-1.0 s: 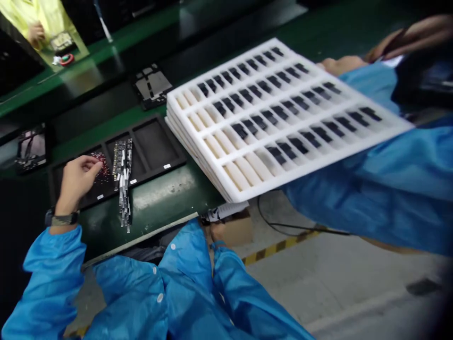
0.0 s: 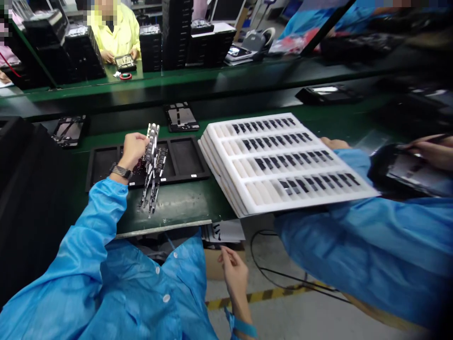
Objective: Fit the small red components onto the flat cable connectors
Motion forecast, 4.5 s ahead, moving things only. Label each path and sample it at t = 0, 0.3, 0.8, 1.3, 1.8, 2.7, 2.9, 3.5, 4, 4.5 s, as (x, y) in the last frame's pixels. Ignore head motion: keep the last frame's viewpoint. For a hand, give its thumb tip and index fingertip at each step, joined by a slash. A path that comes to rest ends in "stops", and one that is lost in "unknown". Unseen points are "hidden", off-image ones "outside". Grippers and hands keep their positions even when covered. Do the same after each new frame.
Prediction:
panel of connector boards with flat cables: (152, 151) (126, 178) (102, 211) (115, 207) (112, 209) (117, 203) stops
flat cable with connector board: hidden hidden hidden hidden hidden (111, 179) (126, 183) (133, 185) stops
left hand: (147, 140)/(147, 140) (124, 175)/(125, 176) (133, 205)/(130, 203) (145, 210)/(142, 208) (146, 214)/(142, 209) (117, 174)/(119, 170) (125, 167)/(126, 167) (135, 169)/(133, 170) stops
right hand: (221, 245)/(214, 246) (174, 205)/(167, 192) (136, 186)/(137, 192) (157, 194)/(158, 196) (134, 168)/(143, 169) (134, 171)/(140, 173) (132, 174)/(138, 177) stops

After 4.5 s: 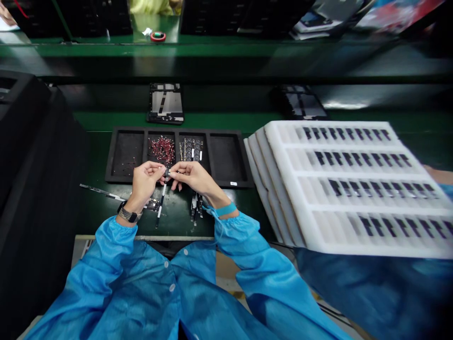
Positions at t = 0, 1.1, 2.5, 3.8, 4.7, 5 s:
flat cable with connector board: (165, 186) (139, 167) (159, 154) (98, 80) hidden hidden
small black rectangular module: hidden hidden hidden hidden (349, 179) (373, 180)
left hand: (171, 168)/(163, 168) (129, 158)/(127, 152) (161, 159)/(154, 155) (114, 99)/(116, 92) (121, 133)/(122, 121) (121, 196)/(122, 191)
right hand: (167, 175)/(169, 176) (152, 140)/(155, 141) (165, 164)/(164, 167) (204, 141)/(199, 151) (338, 190)/(326, 175) (359, 192)/(381, 179)

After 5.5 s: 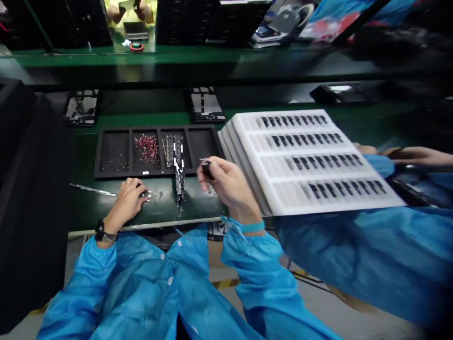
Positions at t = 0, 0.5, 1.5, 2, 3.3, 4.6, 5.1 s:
flat cable with connector board: hidden (145, 191) (143, 168) (141, 169) (139, 176) (147, 176) (149, 177)
small black rectangular module: (207, 170) (166, 157) (164, 162) (165, 162) (167, 162) (167, 165) (166, 166)
left hand: (145, 196)/(148, 192) (146, 194)/(151, 192) (154, 164)/(152, 167) (152, 167)/(152, 167) (148, 162)/(150, 162) (153, 163)/(150, 161) (155, 164)/(153, 163)
right hand: (210, 162)/(205, 171) (153, 164)/(154, 162) (158, 168)/(154, 166) (156, 167)/(154, 165) (154, 164)/(155, 167) (152, 168)/(155, 173) (153, 171)/(156, 176)

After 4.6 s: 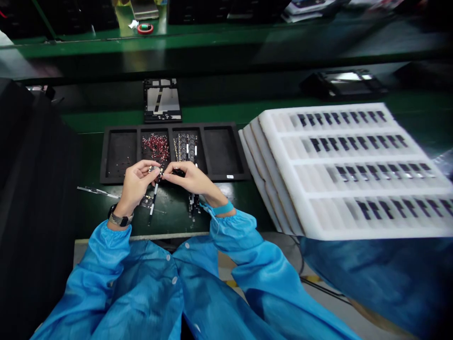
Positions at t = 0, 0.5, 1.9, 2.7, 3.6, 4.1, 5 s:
flat cable with connector board: (156, 185) (159, 186) (154, 179) (153, 179) (151, 176) (157, 183) (158, 188)
left hand: (163, 171)/(160, 167) (165, 172)/(163, 170) (163, 174)/(166, 178) (164, 170)/(163, 172) (163, 170)/(162, 173) (161, 167)/(159, 166) (165, 173)/(162, 173)
right hand: (162, 176)/(164, 181) (163, 180)/(166, 185) (164, 175)/(168, 180) (162, 165)/(167, 169) (164, 172)/(162, 173) (164, 173)/(164, 176) (163, 179)/(166, 182)

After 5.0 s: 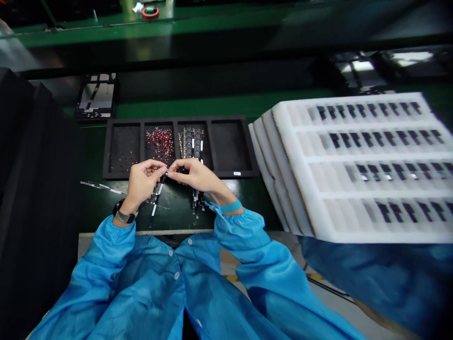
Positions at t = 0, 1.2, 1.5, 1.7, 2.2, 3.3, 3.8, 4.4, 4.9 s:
flat cable with connector board: (161, 184) (173, 185) (173, 185) (173, 183) (173, 185) (176, 181) (180, 175) (182, 173) (184, 167)
small black rectangular module: (182, 170) hidden hidden hidden hidden hidden (194, 160) (196, 161) (199, 155)
right hand: (167, 175)/(170, 178) (177, 174)/(179, 174) (177, 175)/(177, 175) (177, 175)/(177, 174) (177, 175)/(176, 175) (180, 168)/(179, 169) (185, 162)/(184, 170) (187, 162)/(187, 171) (191, 155)/(191, 164)

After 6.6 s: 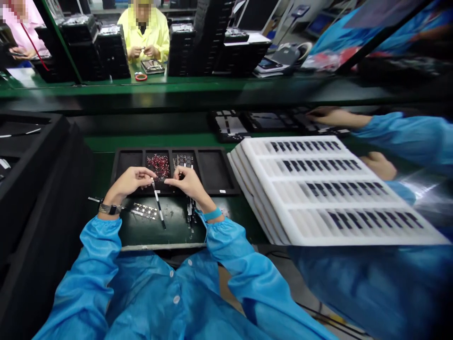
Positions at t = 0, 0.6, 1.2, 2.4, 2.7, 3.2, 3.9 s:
flat cable with connector board: (156, 193) (118, 151) (119, 157) (150, 166) (150, 166) (149, 169) (151, 172)
small black rectangular module: (160, 183) (106, 162) (108, 164) (134, 169) (135, 170) stops
left hand: (155, 182)/(153, 179) (116, 158)/(111, 159) (119, 160)/(115, 160) (151, 171)/(144, 170) (152, 172)/(146, 169) (152, 172)/(145, 171) (155, 175)/(148, 174)
right hand: (162, 179)/(179, 180) (166, 163)/(165, 162) (158, 160)/(159, 161) (154, 176)/(154, 179) (155, 175)/(155, 179) (155, 174)/(156, 178) (155, 178)/(157, 182)

